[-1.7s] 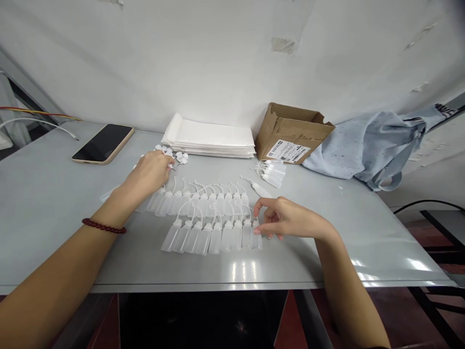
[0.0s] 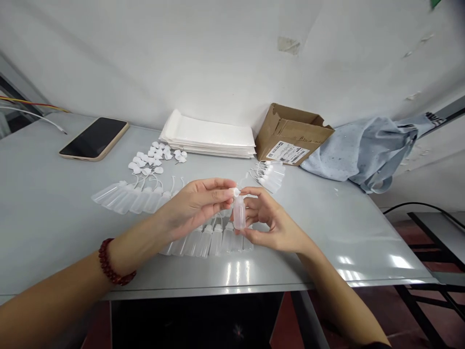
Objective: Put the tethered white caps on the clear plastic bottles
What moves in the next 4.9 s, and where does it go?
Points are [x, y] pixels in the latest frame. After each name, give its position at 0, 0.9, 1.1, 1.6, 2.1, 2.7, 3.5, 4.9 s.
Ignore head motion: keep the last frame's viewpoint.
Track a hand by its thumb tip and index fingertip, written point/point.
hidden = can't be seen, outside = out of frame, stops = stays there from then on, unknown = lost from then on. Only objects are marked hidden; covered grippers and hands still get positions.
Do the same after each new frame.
clear plastic bottle: [239, 212] [246, 211] [244, 212] [249, 209] [248, 214] [247, 217] [252, 219] [248, 218]
small white cap: [235, 192] [239, 200] [236, 195] [239, 199] [240, 206] [241, 214] [244, 217] [241, 210]
left hand: [237, 193]/[239, 188] [244, 206]/[240, 201] [241, 199]/[238, 200] [242, 203]/[240, 201] [247, 209]/[243, 208] [244, 219]/[243, 214] [241, 217]/[249, 218] [245, 216]/[245, 224]
right hand: [243, 234]/[238, 196] [253, 223]/[238, 200] [251, 224]/[237, 201] [244, 222]/[238, 207] [242, 219]/[238, 215] [244, 219]/[242, 221] [242, 223]/[239, 223] [241, 218]/[237, 209]

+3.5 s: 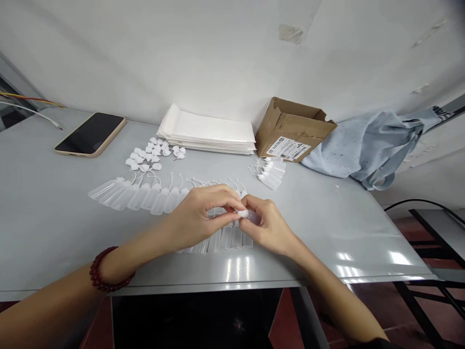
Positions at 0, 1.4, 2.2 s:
right hand: [242, 220]/[238, 219] [240, 215]/[236, 206] [239, 223]/[234, 205]

